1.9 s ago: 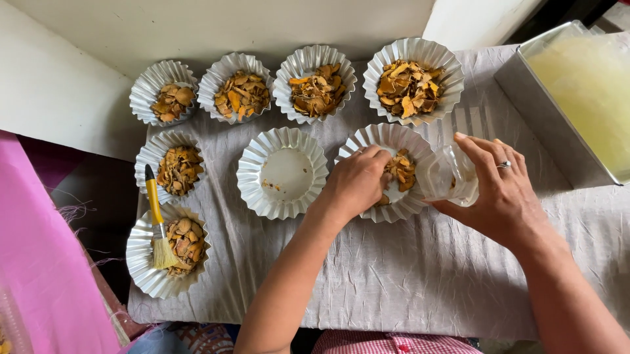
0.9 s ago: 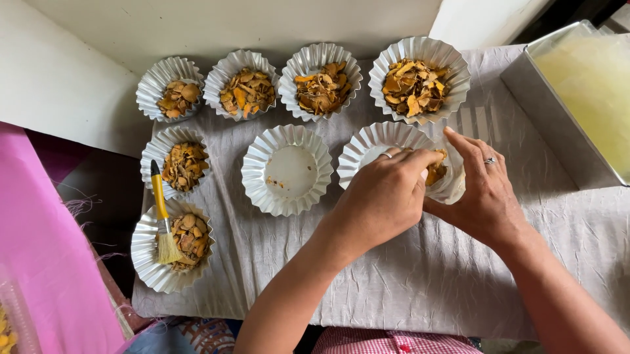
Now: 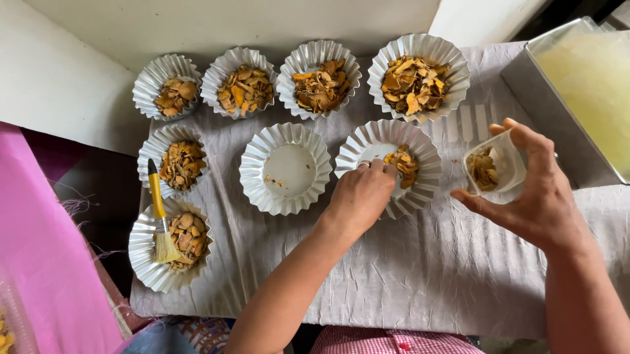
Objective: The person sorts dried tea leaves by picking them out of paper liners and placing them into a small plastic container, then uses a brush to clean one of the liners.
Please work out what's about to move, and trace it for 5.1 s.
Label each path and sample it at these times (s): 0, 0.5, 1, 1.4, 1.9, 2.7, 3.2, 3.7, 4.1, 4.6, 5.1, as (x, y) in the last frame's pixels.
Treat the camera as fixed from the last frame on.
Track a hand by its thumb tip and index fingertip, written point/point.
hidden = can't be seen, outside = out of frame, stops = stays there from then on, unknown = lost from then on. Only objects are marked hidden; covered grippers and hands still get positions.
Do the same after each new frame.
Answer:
small clear plastic bag: (494, 164) (466, 173) (443, 171) (462, 167) (495, 165) (462, 175) (444, 174) (471, 163) (468, 164) (463, 169) (452, 176)
bunch of dried orange slices: (482, 169) (463, 174) (438, 170) (458, 171) (486, 168) (460, 176) (436, 174) (468, 164) (466, 166) (461, 171) (447, 176)
left hand: (369, 182)/(381, 183) (375, 170)/(392, 158) (430, 164)/(430, 142) (420, 161)/(427, 137) (391, 177)/(406, 167) (392, 170)/(397, 151) (426, 172)/(429, 137) (362, 192)/(385, 164) (387, 165)/(396, 155) (371, 184)/(394, 153) (386, 172)/(392, 166)
right hand: (461, 203)/(512, 126) (446, 212)/(474, 129) (421, 201)/(450, 129) (437, 204)/(483, 120) (461, 201)/(511, 123) (440, 210)/(470, 136) (421, 200)/(452, 136) (440, 199)/(492, 123) (440, 200)/(486, 126) (439, 204)/(478, 130) (432, 208)/(461, 139)

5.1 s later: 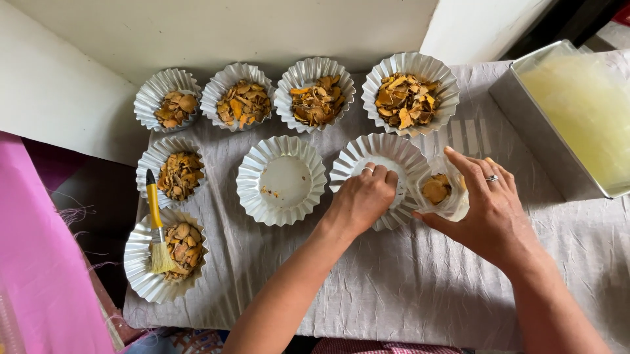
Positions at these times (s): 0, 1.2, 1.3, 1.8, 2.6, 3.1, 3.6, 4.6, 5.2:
small clear plastic bag: (441, 189) (455, 179) (454, 179) (454, 179) (448, 183) (444, 192) (438, 195) (401, 247) (395, 269)
bunch of dried orange slices: (436, 189) (452, 179) (451, 180) (452, 179) (445, 183) (436, 191) (430, 193) (400, 262) (393, 279)
left hand: (379, 185)/(384, 179) (352, 196)/(378, 177) (358, 189)/(377, 181) (383, 189)/(387, 179) (363, 191)/(382, 188) (423, 187)/(432, 174) (440, 227)/(419, 182) (381, 262)/(384, 238) (389, 261)/(384, 261)
right hand: (422, 220)/(448, 153) (432, 211)/(473, 142) (431, 211)/(471, 142) (432, 211)/(473, 142) (428, 213)/(463, 144) (420, 220)/(446, 154) (418, 223)/(450, 155) (423, 219)/(398, 213) (396, 258)/(395, 259)

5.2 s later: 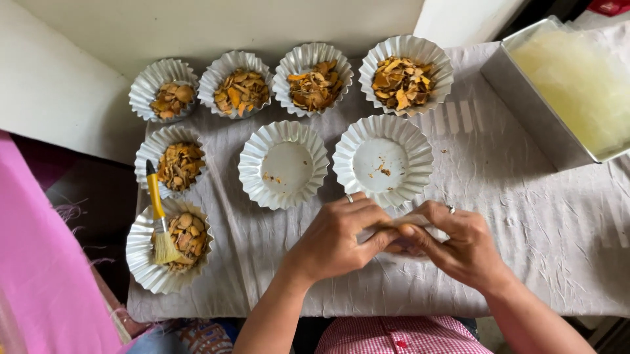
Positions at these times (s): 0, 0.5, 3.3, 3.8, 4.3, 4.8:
small clear plastic bag: (406, 236) (423, 266) (550, 209) stops
fluted metal mold: (283, 164) (283, 164) (428, 170) stops
bunch of dried orange slices: (406, 245) (420, 275) (565, 224) stops
left hand: (397, 233)/(392, 234) (406, 262)/(379, 257) (395, 221)/(407, 201) (213, 260)/(195, 253) (228, 264)/(193, 242) (158, 217)/(156, 236)
right hand: (403, 231)/(402, 232) (433, 259)/(425, 248) unknown

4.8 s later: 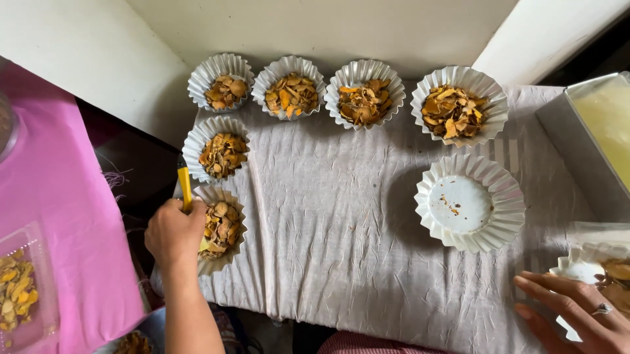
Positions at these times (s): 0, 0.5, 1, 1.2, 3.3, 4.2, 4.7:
yellow-handled brush: (187, 200) (148, 235) (221, 242) (286, 199) (237, 318) (255, 163) (321, 197)
fluted metal mold with dried slices: (209, 228) (205, 229) (277, 236) (340, 206) (373, 178) stops
fluted metal mold with dried slices: (217, 148) (217, 148) (217, 148) (217, 148) (217, 148) (218, 144) (292, 158)
fluted metal mold with dried slices: (128, 345) (128, 345) (128, 345) (128, 345) (185, 323) (201, 232) (201, 232)
left hand: (196, 199)/(190, 217) (170, 230)/(150, 249) (240, 245)/(237, 253) (299, 207)/(295, 212) (227, 331)/(225, 339) (252, 173)/(241, 154) (318, 198)/(316, 171)
right hand: (520, 303)/(520, 279) (507, 301)/(504, 274) (500, 308)/(498, 284) (502, 313)/(498, 290) (472, 299)/(463, 285) (482, 289)/(476, 276) (477, 283)/(468, 276)

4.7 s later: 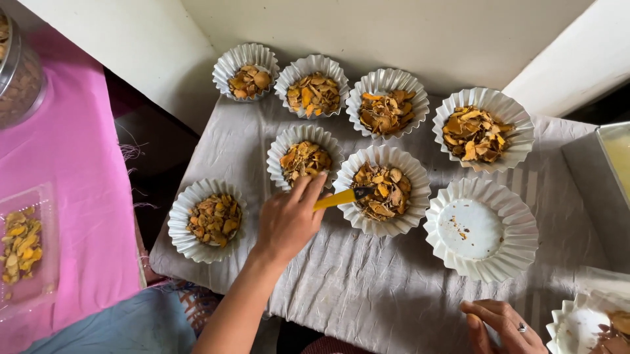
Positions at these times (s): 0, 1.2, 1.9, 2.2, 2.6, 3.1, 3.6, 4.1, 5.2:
yellow-handled brush: (327, 202) (205, 187) (330, 179) (309, 170) (318, 175) (344, 202) (326, 194) (324, 191) (330, 192)
fluted metal mold with dried slices: (208, 220) (237, 136) stops
left hand: (324, 202)/(326, 175) (214, 179)/(207, 175) (349, 178)/(358, 161) (331, 163)/(331, 150) (341, 166)/(334, 149) (372, 199)/(375, 187) (350, 183)/(348, 171) (349, 178)/(345, 166) (354, 182)/(350, 172)
right hand: (471, 313)/(463, 305) (469, 311)/(467, 305) (473, 292)/(484, 267) (468, 254)/(473, 233) (381, 195)/(386, 195) (413, 187)/(409, 188) (465, 220)/(463, 210) (384, 217)/(394, 217) (434, 216)/(442, 197)

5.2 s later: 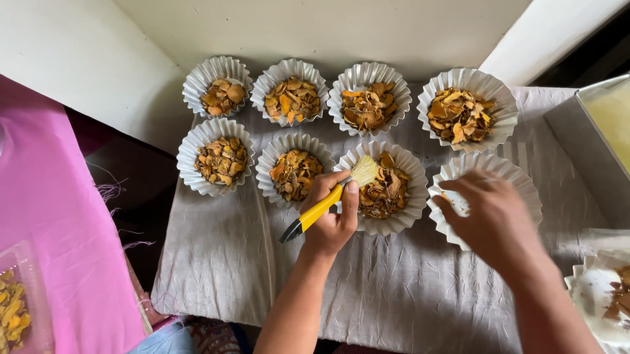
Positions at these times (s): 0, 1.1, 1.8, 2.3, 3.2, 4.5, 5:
right hand: (437, 204)/(440, 182) (465, 206)/(463, 177) (389, 162)/(401, 165) (394, 181)/(396, 165) (394, 198)/(394, 182) (467, 202)/(462, 191) (380, 204)/(391, 199)

